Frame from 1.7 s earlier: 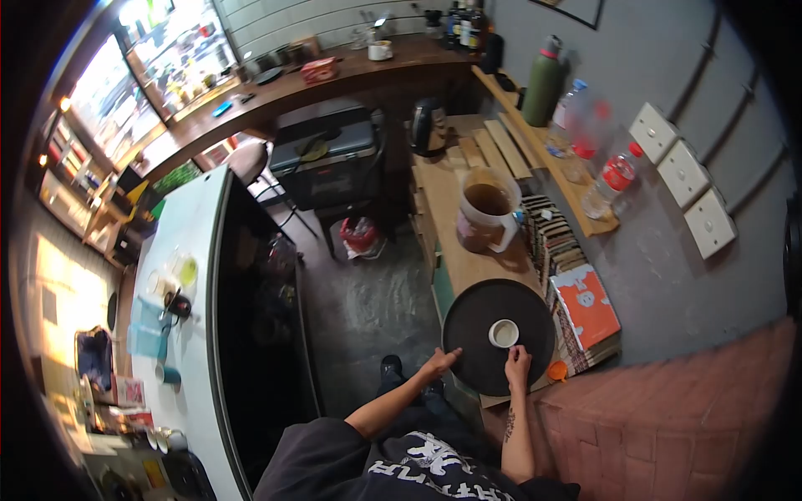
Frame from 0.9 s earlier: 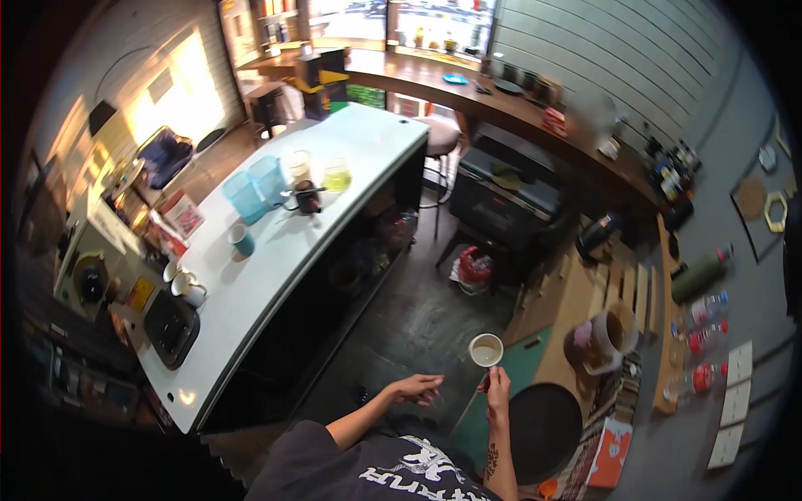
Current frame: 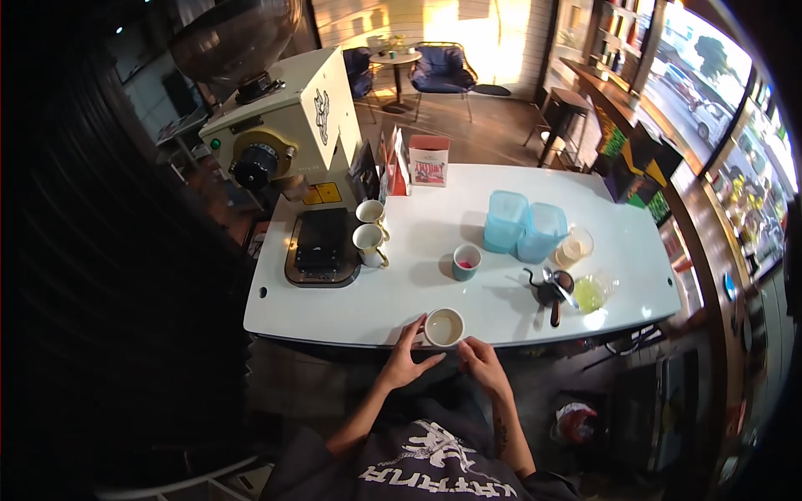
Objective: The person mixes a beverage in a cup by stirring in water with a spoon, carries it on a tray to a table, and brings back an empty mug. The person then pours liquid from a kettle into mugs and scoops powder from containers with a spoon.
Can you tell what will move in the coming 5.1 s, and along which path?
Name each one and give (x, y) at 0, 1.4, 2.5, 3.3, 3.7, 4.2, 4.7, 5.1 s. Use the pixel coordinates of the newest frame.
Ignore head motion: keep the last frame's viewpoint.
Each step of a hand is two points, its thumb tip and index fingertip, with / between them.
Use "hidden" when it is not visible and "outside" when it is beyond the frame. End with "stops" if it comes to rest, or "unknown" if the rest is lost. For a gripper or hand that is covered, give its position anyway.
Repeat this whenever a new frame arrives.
white mug with gold handle: (442, 328) (428, 279) (428, 277) (428, 277) (421, 270) (418, 269) (414, 261) (399, 249)
white mug with gold handle: (371, 215) (371, 215) (396, 211) (445, 204) stops
white mug with gold handle: (368, 240) (374, 237) (385, 229) (429, 208) (429, 207) (431, 209) (418, 203) (418, 203)
left hand: (441, 358)/(425, 315) (388, 231)/(353, 207) (403, 221)/(392, 194) (439, 216)/(451, 187) (438, 219)/(452, 180) (444, 219)/(444, 188) (429, 198)/(427, 179) (371, 218)/(373, 207)
right hand: (460, 343)/(457, 353) (443, 290)/(443, 300) (443, 290)/(444, 296) (441, 291)/(441, 297) (428, 286)/(429, 298) (425, 285)/(428, 296) (417, 278)/(422, 290) (401, 265)/(408, 277)

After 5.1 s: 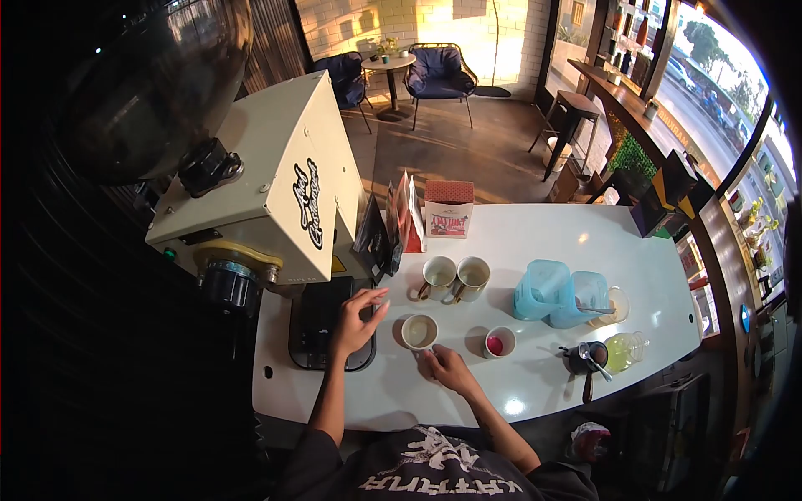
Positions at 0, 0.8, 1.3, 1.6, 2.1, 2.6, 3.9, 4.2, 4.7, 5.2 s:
white mug with gold handle: (420, 332) (390, 312) (390, 311) stops
metal spoon: (594, 362) (594, 362) (594, 362) (594, 362) (594, 362) (594, 362) (594, 362) (592, 360) (586, 365) (594, 399)
left hand: (387, 307)/(387, 291) (393, 324)/(379, 297) (402, 325)/(380, 292) (406, 322)/(377, 287) (404, 315)/(378, 283) (403, 313)/(383, 285) (515, 365)/(513, 332) stops
right hand: (424, 351)/(432, 360) (392, 333)/(400, 340) (394, 337)/(401, 334) (409, 361)/(416, 354) (478, 380)/(482, 375) (484, 367)/(510, 359) (597, 383)/(614, 370) (599, 381)/(609, 371) (597, 380)/(599, 384) (619, 383)/(610, 386)

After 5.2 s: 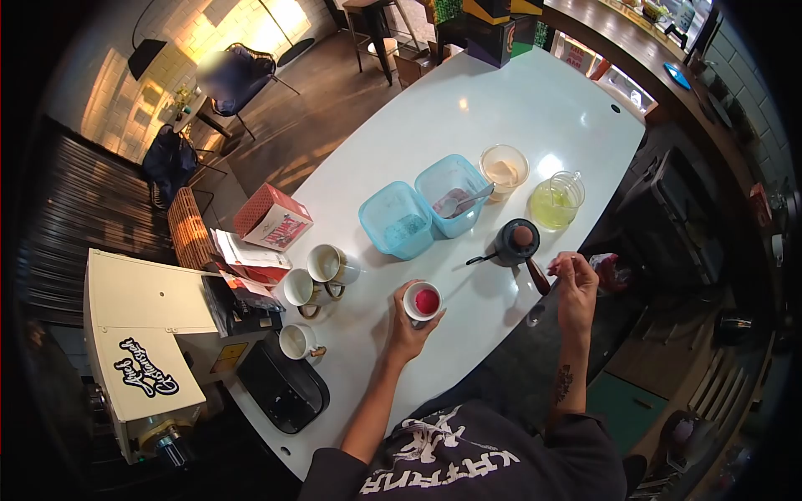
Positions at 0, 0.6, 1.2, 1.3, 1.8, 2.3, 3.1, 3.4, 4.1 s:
black gooseneck kettle with wooden handle: (515, 242) (515, 242) (515, 243) (516, 242) (507, 249) (483, 249) (496, 246) (497, 243) (490, 247)
right hand: (566, 258)/(558, 267) (550, 258)/(543, 266) (525, 276)/(528, 228) (527, 276)/(525, 228) (526, 283)/(514, 234) (502, 281)/(466, 251) (515, 281)/(478, 248) (516, 279)/(478, 246) (510, 281)/(471, 249)

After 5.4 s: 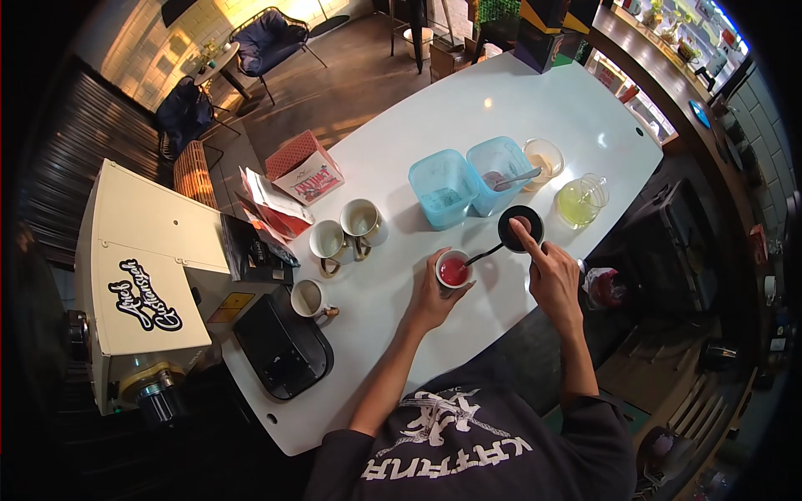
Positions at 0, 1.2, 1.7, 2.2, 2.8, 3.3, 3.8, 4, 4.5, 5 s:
metal spoon: hidden hidden hidden hidden hidden (496, 258) (474, 262) (462, 262) (455, 273) hidden
right hand: (539, 260)/(515, 221) (541, 266)/(545, 215) (540, 266)/(546, 218) (535, 266)/(541, 219) (560, 257)/(566, 243) (521, 232)/(497, 232) (484, 242)/(471, 239) (468, 258)/(468, 253) (455, 278)/(461, 278) (457, 276)/(460, 277)

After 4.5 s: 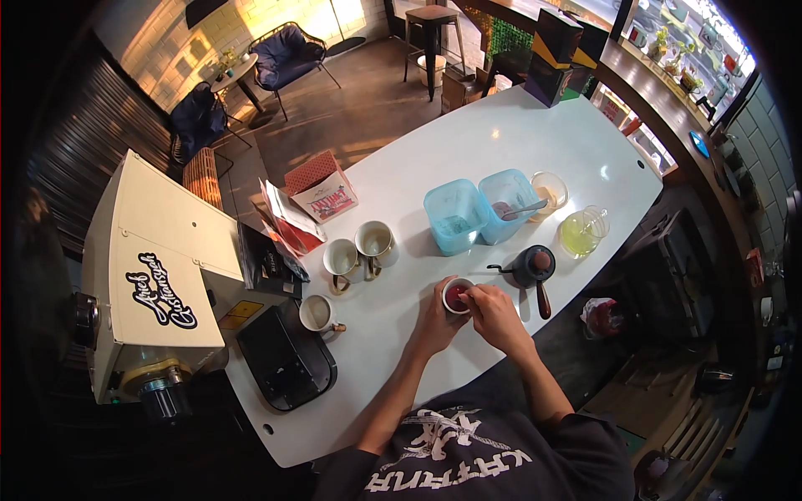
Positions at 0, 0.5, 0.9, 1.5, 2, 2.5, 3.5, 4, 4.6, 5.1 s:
right hand: (463, 300)/(468, 301) (465, 299)/(468, 299) (466, 295)/(470, 296) (465, 293)/(469, 295) (468, 292)/(472, 292) (466, 291)/(473, 293) (467, 300)/(468, 298) (465, 299)/(469, 299) (471, 299)/(473, 299) (477, 289)/(477, 293)

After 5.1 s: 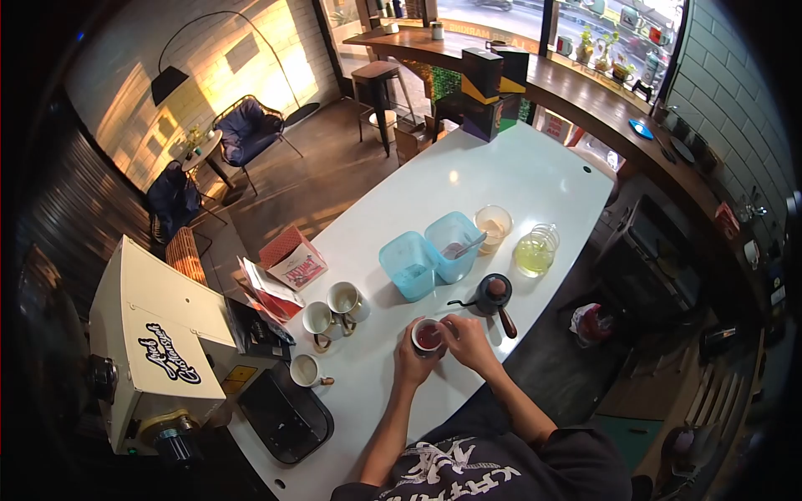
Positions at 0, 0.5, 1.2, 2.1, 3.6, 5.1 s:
teal cup with white interior and red contents: (427, 336) (490, 363) (664, 421) (695, 466) (684, 494) (670, 476)
metal spoon: (437, 331) (511, 360) (681, 425) (702, 472) (694, 497) (684, 485)
left hand: (445, 344)/(423, 320) (514, 373)/(495, 343) (662, 439)/(678, 408) (686, 482)/(707, 461) outside/(694, 493) (663, 487)/(684, 471)
right hand: (439, 324)/(441, 328) (511, 367)/(513, 360) (675, 439)/(683, 428) (691, 485)/(700, 479) outside (681, 487)/(688, 484)

